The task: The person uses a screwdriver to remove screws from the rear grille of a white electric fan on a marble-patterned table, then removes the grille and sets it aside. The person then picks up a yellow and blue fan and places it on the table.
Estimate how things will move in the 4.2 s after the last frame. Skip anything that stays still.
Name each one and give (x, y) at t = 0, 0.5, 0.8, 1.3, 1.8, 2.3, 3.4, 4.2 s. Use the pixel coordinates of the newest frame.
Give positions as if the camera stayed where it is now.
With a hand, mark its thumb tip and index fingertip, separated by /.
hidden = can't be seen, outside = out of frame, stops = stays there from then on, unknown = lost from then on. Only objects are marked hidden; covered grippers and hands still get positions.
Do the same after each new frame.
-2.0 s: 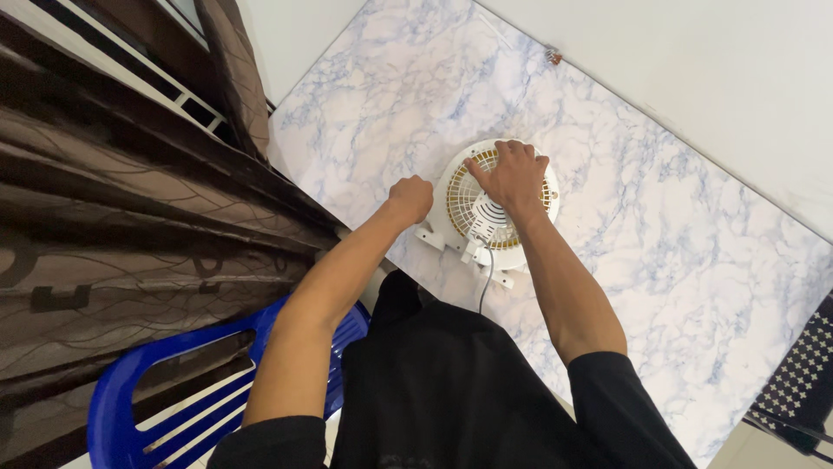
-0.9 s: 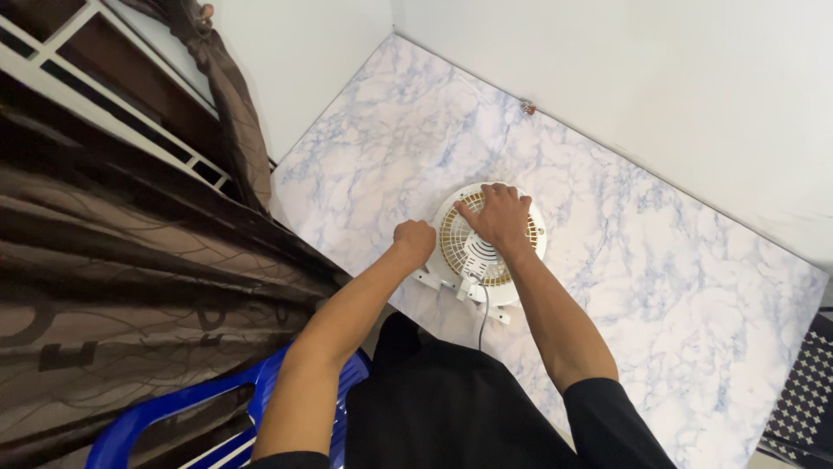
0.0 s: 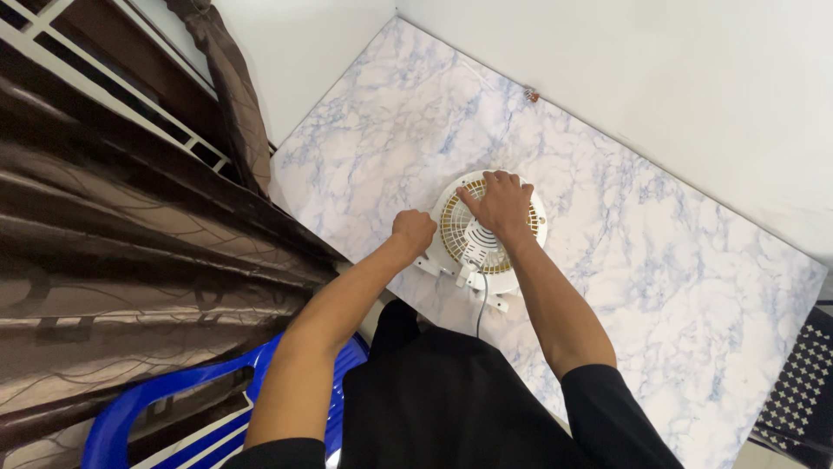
yellow and blue fan with white rear grille: (488, 233) (483, 233) (482, 232) (484, 234) (490, 229) (491, 235) (490, 232) (516, 187)
black-handled screwdriver: hidden hidden (418, 246) (419, 248) hidden hidden (377, 211) (377, 211)
left hand: (425, 233)/(425, 234) (420, 236)/(420, 233) (414, 243)/(414, 229) (417, 234)/(417, 234) (394, 209)/(388, 201) (387, 211)/(383, 206) (470, 234)/(438, 210) (485, 163)/(477, 156)
right hand: (459, 192)/(486, 176) (463, 193)/(484, 174) (467, 195)/(487, 176) (466, 195)/(487, 173) (513, 194)/(535, 185) (508, 199)/(530, 186) (539, 201)/(540, 210) (570, 154)/(587, 174)

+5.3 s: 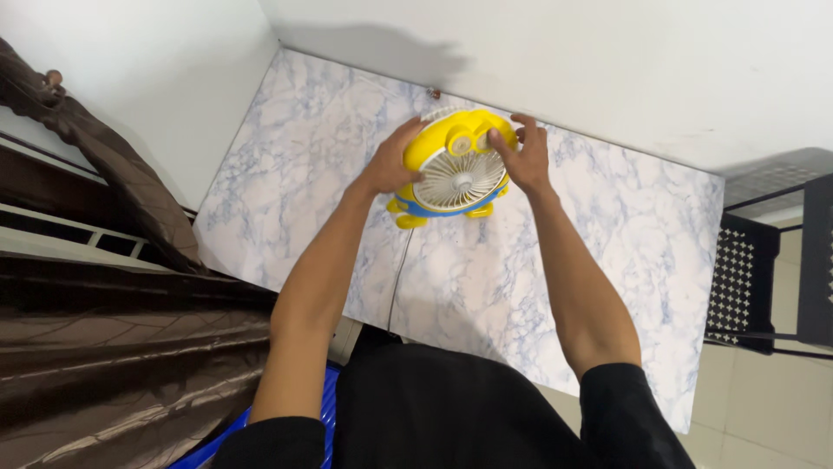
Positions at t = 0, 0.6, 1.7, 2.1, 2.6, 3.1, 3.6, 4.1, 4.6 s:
yellow and blue fan with white rear grille: (457, 167) (439, 149) (448, 98) (447, 96) (454, 99) stops
gray fan power cord: (397, 280) (397, 280) (397, 280) (397, 280) (397, 280) (405, 254) (420, 252) (361, 166) (404, 155)
left hand: (423, 181)/(427, 122) (396, 150)/(387, 106) (401, 78)/(399, 35) (399, 84)/(397, 37) (414, 240)/(396, 237) (410, 249)/(402, 239) (388, 212)/(402, 217) (286, 145)/(302, 162) (388, 157)/(383, 168)
right hand: (493, 136)/(518, 119) (487, 157)/(496, 144) (486, 121)/(496, 108) (485, 116)/(498, 101) (439, 203)/(448, 208) (412, 310)/(401, 306) (404, 212)/(402, 231) (405, 245)/(405, 251) (424, 103)/(419, 110)

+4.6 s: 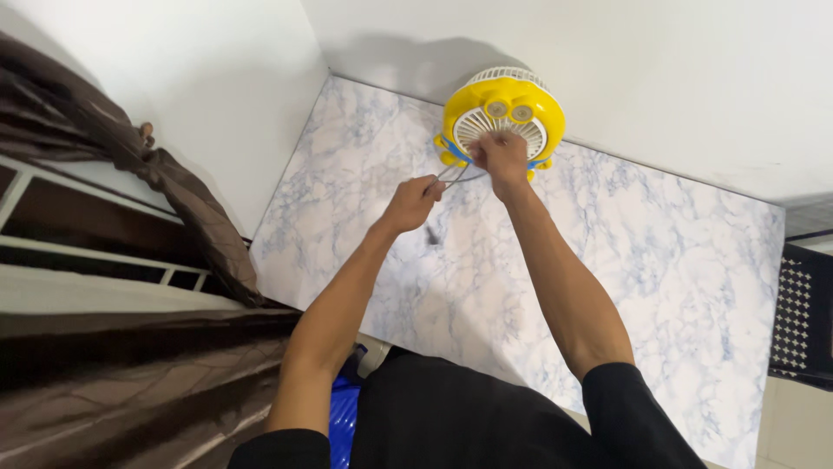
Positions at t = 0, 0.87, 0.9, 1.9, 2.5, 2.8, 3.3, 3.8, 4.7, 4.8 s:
yellow and blue fan with white rear grille: (502, 120) (502, 120) (502, 120) (500, 111) (505, 97) (493, 81) (480, 70) (480, 82) (515, 111) (515, 111)
gray fan power cord: (453, 181) (400, 155) (398, 159) (388, 158) (435, 167) (415, 185) stops
left hand: (444, 188)/(438, 198) (376, 81)/(384, 92) (373, 80)/(380, 92) (414, 106)/(423, 94) (453, 87)/(447, 83) (446, 95)/(436, 103) (433, 59)/(434, 59) (444, 84)/(443, 48) (412, 196)/(396, 191) (414, 234)/(392, 244)
right hand: (481, 135)/(475, 142) (417, 116)/(420, 108) (420, 113)/(423, 101) (518, 87)/(536, 48) (520, 93)/(543, 53) (496, 82)/(517, 40) (470, 76)/(490, 27) (512, 106)/(533, 82) (509, 185)/(517, 189) (487, 206)/(494, 211)

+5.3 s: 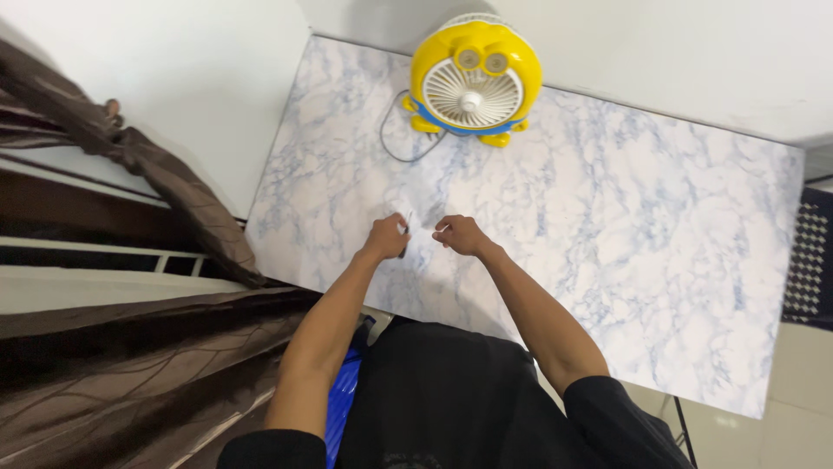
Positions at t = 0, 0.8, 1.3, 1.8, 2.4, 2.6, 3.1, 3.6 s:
yellow and blue fan with white rear grille: (474, 81) (474, 81) (474, 81) (443, 85) (428, 67) stops
black-handled screwdriver: (404, 242) (492, 174) (489, 170) stops
left hand: (406, 237)/(401, 227) (496, 168)/(491, 164) (492, 159)/(483, 159) (387, 75)/(373, 54) (390, 37)/(388, 38) (393, 36)/(389, 38) (397, 40)/(394, 36) (384, 55)/(385, 44)
right hand: (436, 235)/(440, 232) (491, 187)/(494, 178) (498, 170)/(504, 163) (487, 113)/(510, 89) (490, 81)/(497, 82) (493, 82)/(498, 84) (499, 89)/(502, 85) (487, 91)/(499, 78)

